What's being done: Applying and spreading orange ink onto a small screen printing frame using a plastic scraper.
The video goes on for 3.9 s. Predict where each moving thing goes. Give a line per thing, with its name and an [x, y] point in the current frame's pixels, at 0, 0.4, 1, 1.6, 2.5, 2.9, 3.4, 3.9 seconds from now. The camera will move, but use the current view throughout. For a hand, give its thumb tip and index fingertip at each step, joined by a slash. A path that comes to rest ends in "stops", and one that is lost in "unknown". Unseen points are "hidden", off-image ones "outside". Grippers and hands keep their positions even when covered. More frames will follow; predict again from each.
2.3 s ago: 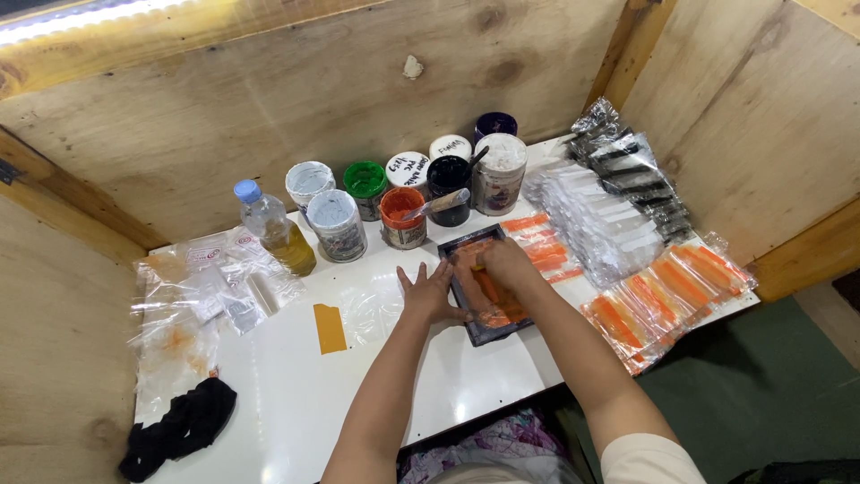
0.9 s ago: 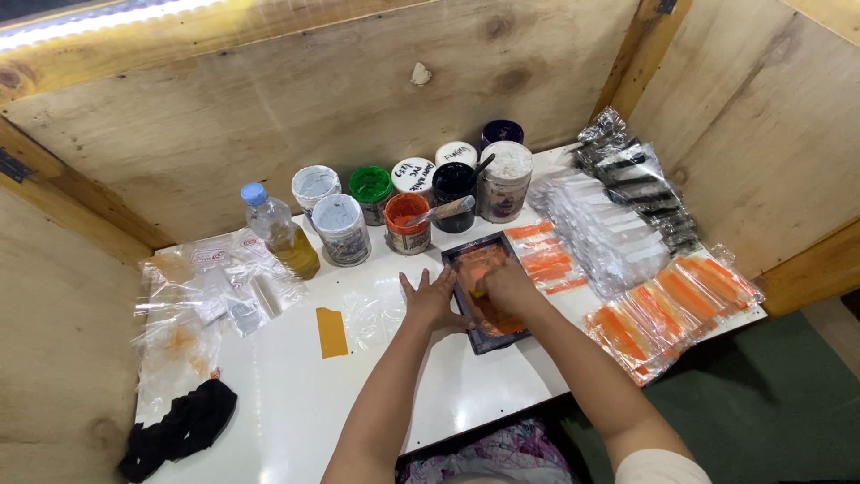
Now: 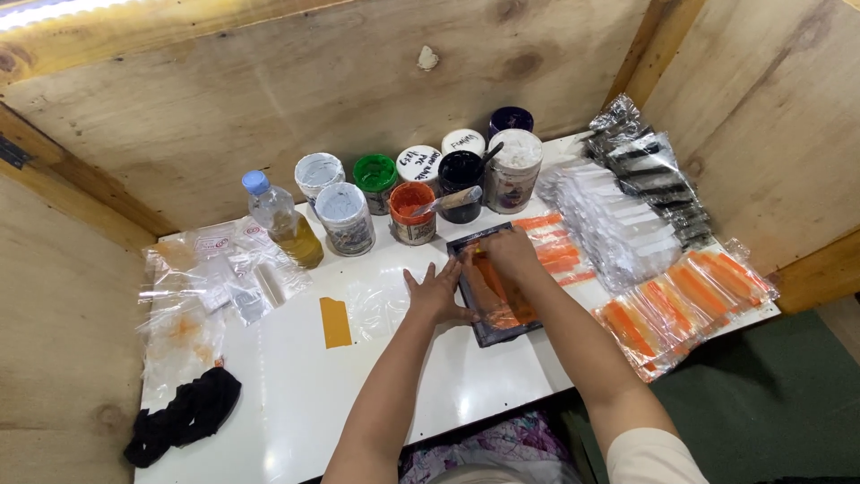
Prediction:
yellow plastic scraper: [484, 251] [489, 272] [511, 313] [518, 322] stops
left hand: [482, 320]/[460, 265] [482, 319]/[459, 264] [481, 319]/[460, 265] [482, 317]/[460, 262] [451, 294]/[429, 276] stops
right hand: [487, 253]/[484, 254] [499, 281]/[495, 278] [525, 311]/[521, 314] [531, 326]/[523, 320] [539, 297]/[548, 292] [536, 295]/[544, 291] stops

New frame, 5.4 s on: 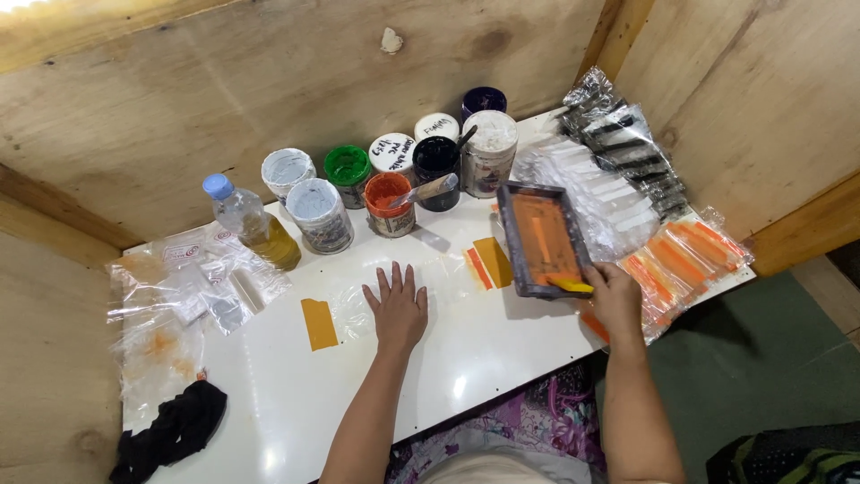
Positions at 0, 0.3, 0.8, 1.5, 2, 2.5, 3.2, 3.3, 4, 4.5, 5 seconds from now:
small dark screen printing frame: [543, 239] [552, 242] [546, 252] [452, 278] [434, 285] [445, 282] stops
yellow plastic scraper: [571, 284] [579, 288] [576, 299] [478, 317] [456, 324] [469, 319] [463, 323] [465, 322] stops
left hand: [422, 287]/[410, 269] [423, 288]/[410, 271] [425, 292]/[411, 275] [422, 301]/[414, 285] [408, 299]/[397, 286] [420, 310]/[405, 282] [410, 304]/[397, 283] [414, 306]/[401, 282] [418, 308]/[408, 282] stops
right hand: [585, 269]/[585, 269] [597, 274]/[597, 272] [595, 280]/[595, 274] [495, 292]/[497, 288] [475, 300]/[477, 297] [490, 293]/[491, 289] [483, 299]/[486, 295] [486, 297]/[487, 293] stops

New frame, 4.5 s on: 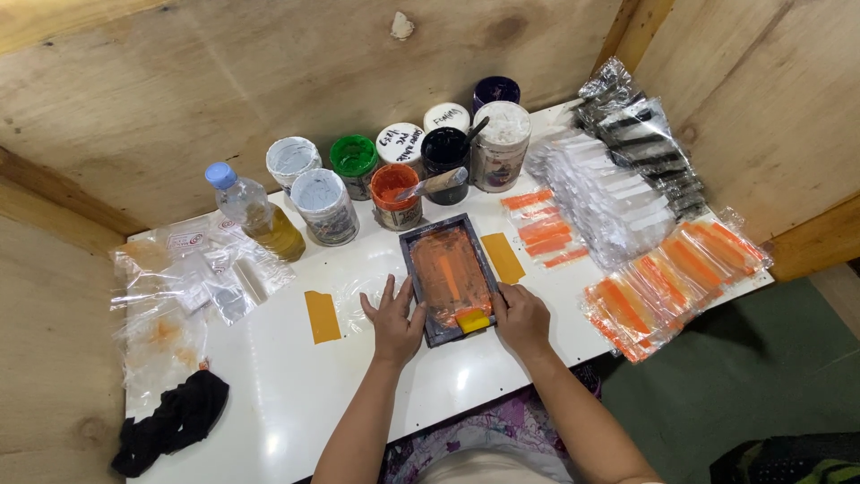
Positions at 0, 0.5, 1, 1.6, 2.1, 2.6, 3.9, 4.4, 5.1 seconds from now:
left hand: [424, 303]/[413, 278] [424, 303]/[414, 280] [418, 301]/[410, 279] [407, 297]/[401, 278] [417, 300]/[409, 279] [422, 303]/[411, 282] [433, 337]/[411, 274] stops
right hand: [496, 294]/[499, 290] [497, 293]/[500, 288] [493, 295]/[497, 290] [483, 302]/[486, 291] [495, 298]/[496, 289] [496, 299]/[497, 291] [470, 334]/[464, 323] [468, 318]/[463, 315] [477, 315]/[475, 317]

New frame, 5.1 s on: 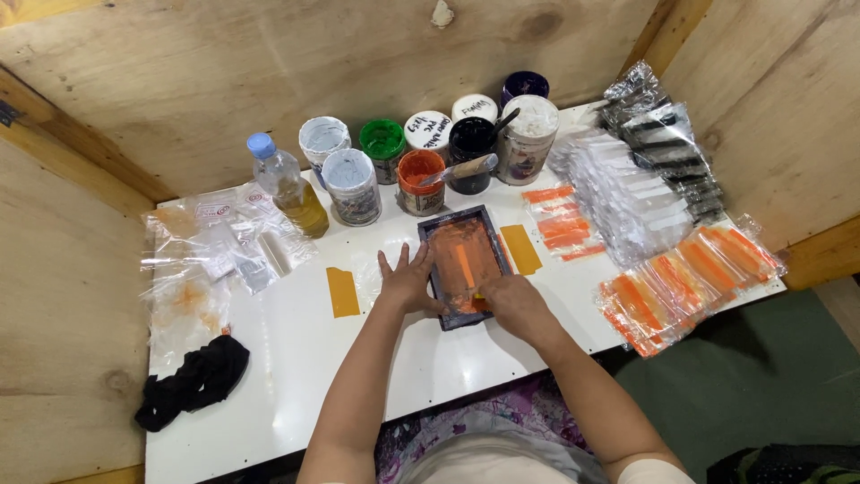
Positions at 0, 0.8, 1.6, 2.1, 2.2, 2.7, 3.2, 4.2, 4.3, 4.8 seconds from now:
yellow plastic scraper: [481, 298] [459, 235] [457, 242] [457, 243] [457, 254] [474, 283] [475, 259] [472, 293] [474, 284] [468, 231]
right hand: [491, 299]/[490, 301] [464, 232]/[467, 238] [461, 246]/[462, 250] [465, 251]/[464, 253] [463, 259]/[463, 259] [488, 288]/[486, 290] [483, 262]/[484, 264] [487, 296]/[478, 296] [477, 289]/[471, 289] [480, 240]/[476, 239]

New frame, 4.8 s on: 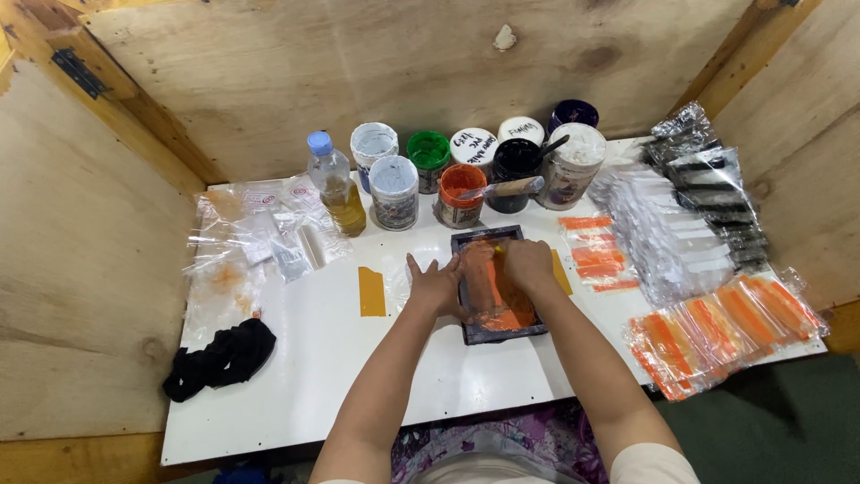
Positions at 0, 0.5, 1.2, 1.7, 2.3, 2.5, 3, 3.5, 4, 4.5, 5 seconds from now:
yellow plastic scraper: [500, 249] [495, 286] [498, 261] [489, 263] [487, 262] [487, 268] [494, 301] [499, 275] [482, 245] [490, 300] [496, 242]
right hand: [512, 259]/[506, 258] [506, 303]/[497, 293] [502, 269]/[496, 262] [500, 262]/[490, 265] [500, 260]/[492, 263] [502, 271]/[491, 268] [512, 304]/[496, 300] [510, 279]/[501, 275] [493, 248]/[483, 248] [502, 308]/[495, 303] [496, 253]/[496, 249]

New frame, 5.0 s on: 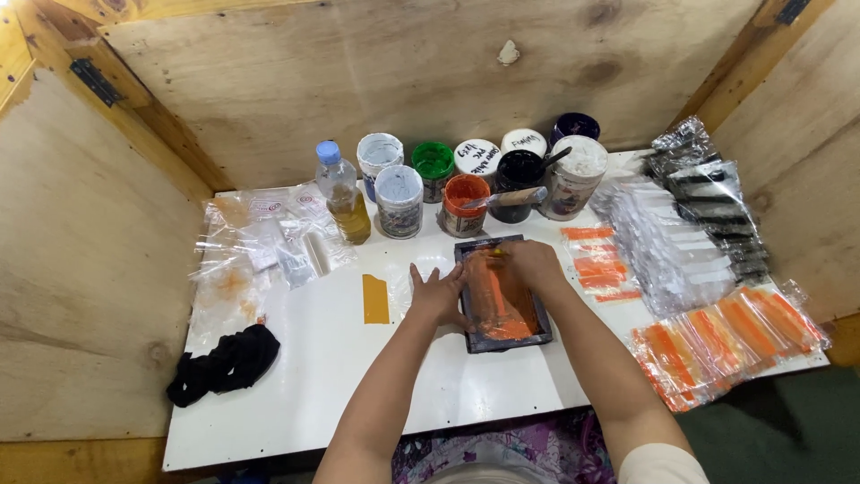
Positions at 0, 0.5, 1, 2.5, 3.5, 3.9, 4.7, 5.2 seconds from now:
yellow plastic scraper: [499, 251] [493, 273] [498, 312] [491, 281] [500, 319] [497, 271] [488, 254] [490, 274]
left hand: [478, 333]/[467, 275] [478, 332]/[467, 275] [476, 332]/[465, 274] [477, 334]/[465, 274] [483, 347]/[470, 298] [484, 349]/[469, 300] [476, 294]/[470, 256] [475, 298]/[465, 260]
right hand: [499, 263]/[499, 258] [502, 280]/[499, 278] [515, 315]/[501, 311] [506, 294]/[497, 289] [518, 325]/[502, 320] [501, 278]/[490, 271] [503, 256]/[496, 259] [503, 277]/[498, 279]

